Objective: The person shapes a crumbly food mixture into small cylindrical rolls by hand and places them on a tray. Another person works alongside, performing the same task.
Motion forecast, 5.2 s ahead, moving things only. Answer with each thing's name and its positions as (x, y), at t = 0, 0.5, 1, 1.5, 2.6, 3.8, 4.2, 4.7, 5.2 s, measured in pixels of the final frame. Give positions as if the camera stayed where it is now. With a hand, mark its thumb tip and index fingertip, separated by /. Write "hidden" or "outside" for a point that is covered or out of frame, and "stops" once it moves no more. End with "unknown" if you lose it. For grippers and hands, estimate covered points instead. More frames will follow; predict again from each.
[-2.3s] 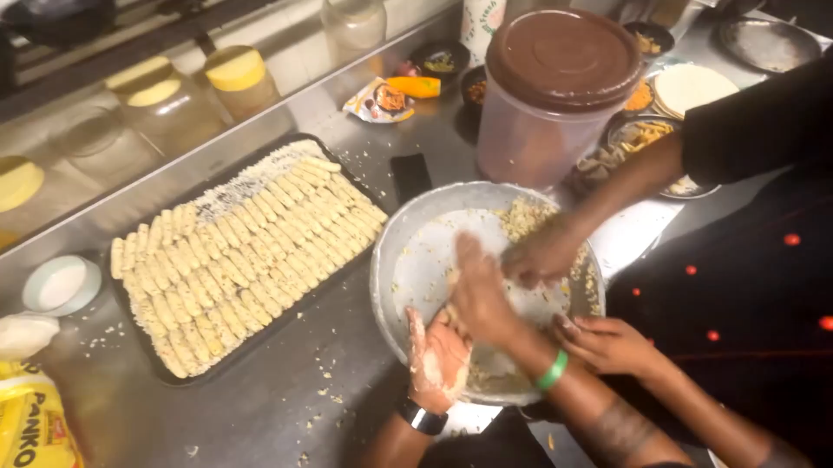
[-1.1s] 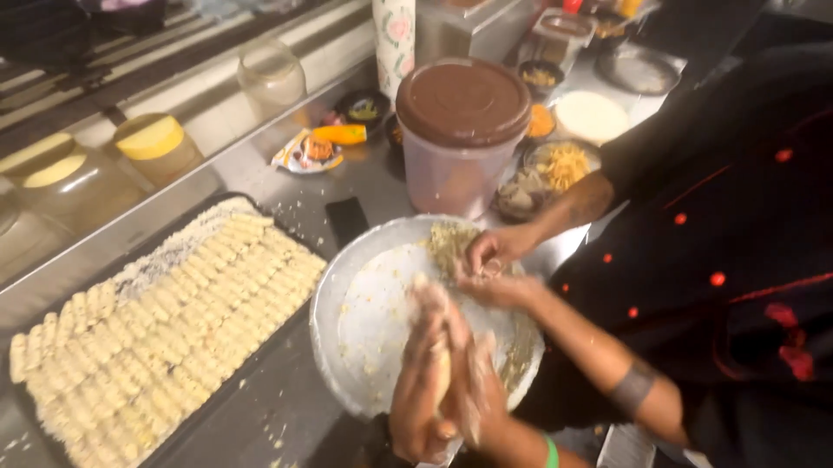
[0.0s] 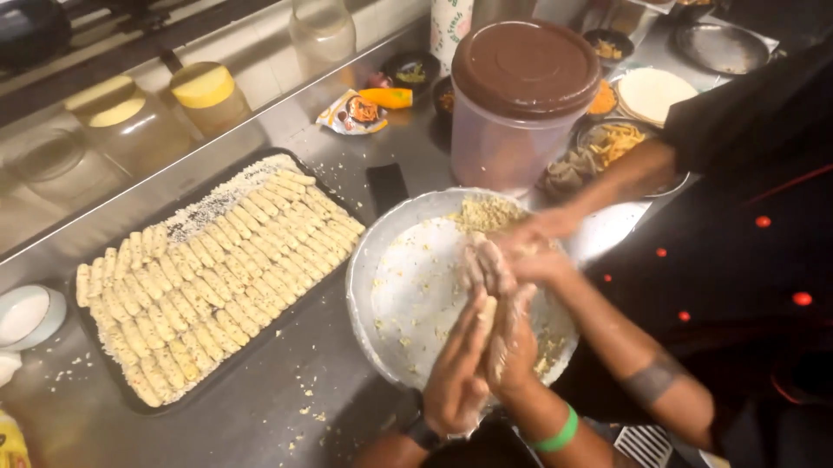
pale cylindrical food roll: (487, 316) (436, 334) hidden hidden (469, 269) (455, 339) (453, 330) (450, 316) (446, 299)
left hand: (476, 379)/(484, 303) (403, 322)/(440, 312) (419, 359)/(414, 275) (426, 369)/(421, 283) (459, 369)/(447, 286) (415, 328)/(444, 311) (433, 354)/(421, 278) (431, 357)/(424, 276) (443, 366)/(432, 277)
right hand: (535, 288)/(490, 246) (467, 308)/(436, 288) (469, 396)/(431, 332) (469, 391)/(445, 314) (467, 367)/(470, 293) (484, 317)/(448, 328) (482, 384)/(445, 313) (488, 382)/(450, 301) (475, 346)/(459, 279)

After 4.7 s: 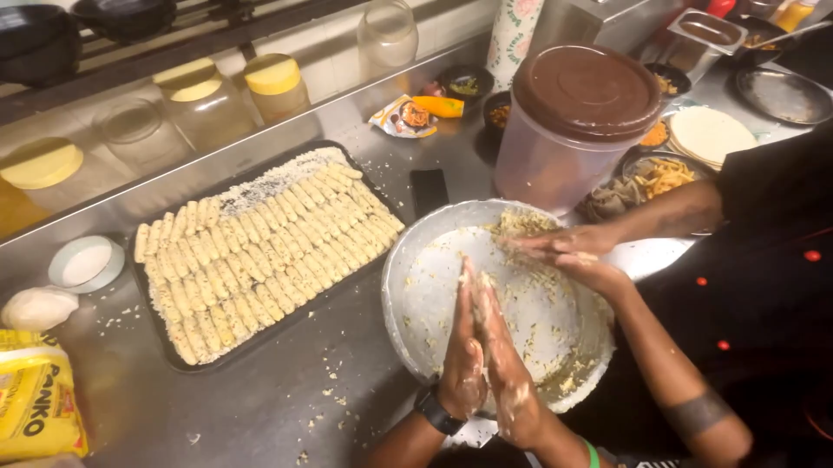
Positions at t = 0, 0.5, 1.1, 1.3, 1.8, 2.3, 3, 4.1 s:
pale cylindrical food roll: (482, 316) (483, 296) (465, 317) (448, 327) (420, 362) (389, 401) (326, 431) (259, 212)
left hand: (465, 346)/(464, 273) (475, 355)/(471, 275) (429, 308)/(447, 287) (415, 311)/(455, 303) (448, 369)/(436, 293) (371, 384)/(396, 364) (307, 413)/(342, 396) (202, 348)/(214, 330)
right hand: (518, 376)/(486, 298) (506, 343)/(496, 281) (508, 313)/(468, 285) (525, 325)/(500, 312) (491, 406)/(469, 336) (416, 368)/(401, 335) (340, 417)/(328, 369) (267, 187)/(263, 191)

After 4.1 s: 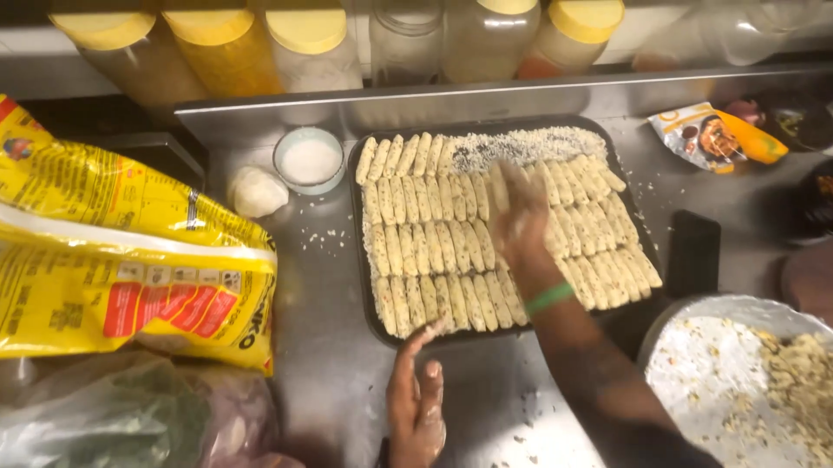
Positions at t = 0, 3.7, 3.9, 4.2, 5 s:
pale cylindrical food roll: (498, 190) hidden hidden hidden (470, 158)
large round metal mixing bowl: (761, 403) (761, 403) (761, 403) (761, 403) (764, 462)

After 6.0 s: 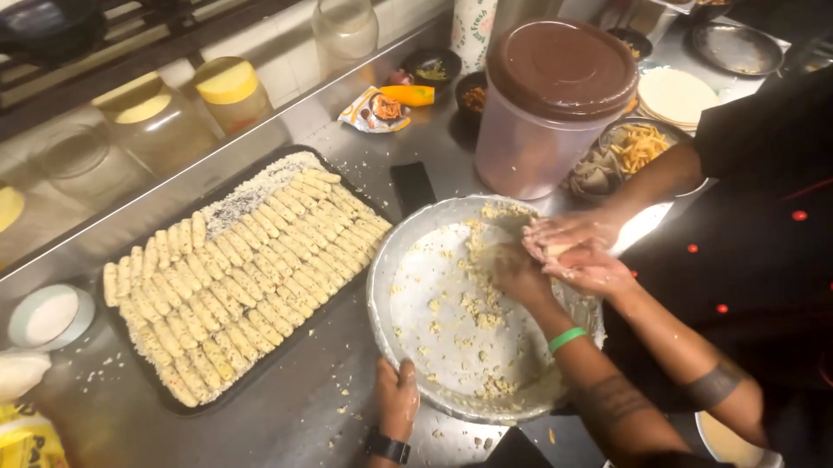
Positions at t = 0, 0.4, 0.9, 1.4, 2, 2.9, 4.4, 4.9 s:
large round metal mixing bowl: (484, 308) (483, 311) (489, 321) (495, 319) (495, 320) (486, 310) (481, 331) (481, 331)
handful of crumbly food mixture: hidden (476, 269) (508, 301) (515, 373) (531, 385) (548, 388) hidden (538, 373)
left hand: (408, 362)/(402, 361) (408, 363)/(404, 357) (411, 364)/(403, 359) (412, 360)/(403, 359) (411, 356)/(401, 354) (407, 351)/(398, 347) (535, 354)/(531, 300) (446, 343)/(434, 317)
right hand: (498, 261)/(505, 242) (498, 278)/(499, 268) (509, 300)/(507, 290) (525, 390)/(509, 359) (539, 383)/(549, 390) (548, 384)/(553, 391) (530, 349)/(513, 311) (541, 368)/(543, 379)

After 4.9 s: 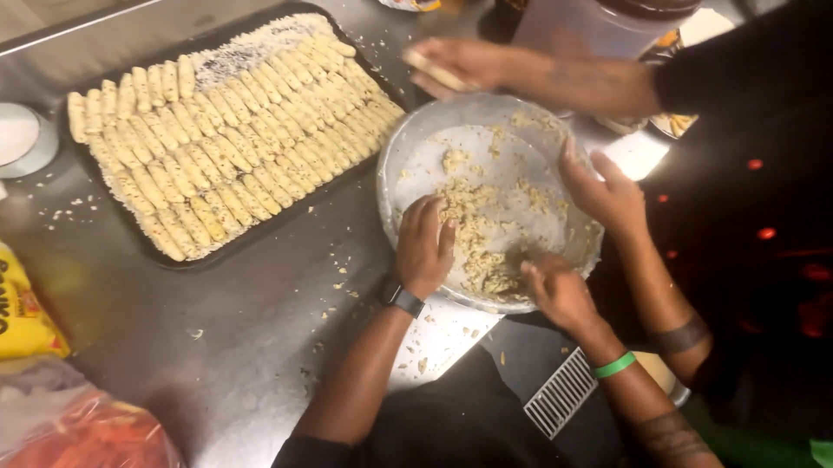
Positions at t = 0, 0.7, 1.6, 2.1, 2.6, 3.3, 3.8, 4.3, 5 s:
left hand: (458, 221)/(448, 196) (449, 226)/(439, 207) (497, 207)/(496, 202) (537, 218)/(558, 172) (531, 216)/(544, 181) (535, 235)/(545, 187) (529, 248)/(546, 192) (525, 237)/(546, 183) (516, 243)/(531, 189)
right hand: (536, 263)/(533, 275) (564, 262)/(565, 227) (521, 250)/(494, 239) (541, 209)/(513, 194) (554, 203)/(536, 180) (553, 205)/(525, 191) (550, 212)/(522, 192) (537, 209)/(527, 189) (552, 219)/(512, 218)

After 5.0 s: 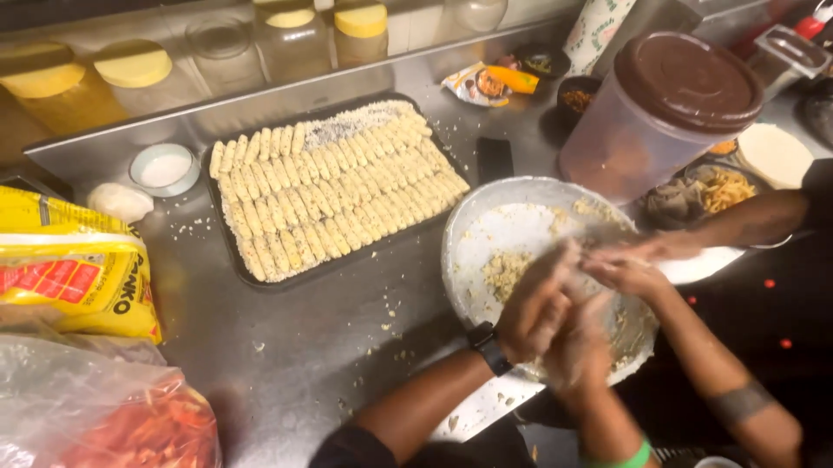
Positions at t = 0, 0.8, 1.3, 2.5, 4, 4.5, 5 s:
left hand: (561, 297)/(579, 254) (535, 287)/(567, 287) (500, 279)/(551, 276) (485, 271)/(548, 273) (563, 394)/(595, 310) (556, 412)/(575, 309) (544, 399)/(550, 296)
right hand: (597, 289)/(559, 284) (567, 304)/(576, 255) (529, 319)/(536, 276) (503, 343)/(512, 289) (632, 329)/(598, 260) (621, 300)/(580, 248) (612, 276)/(563, 231)

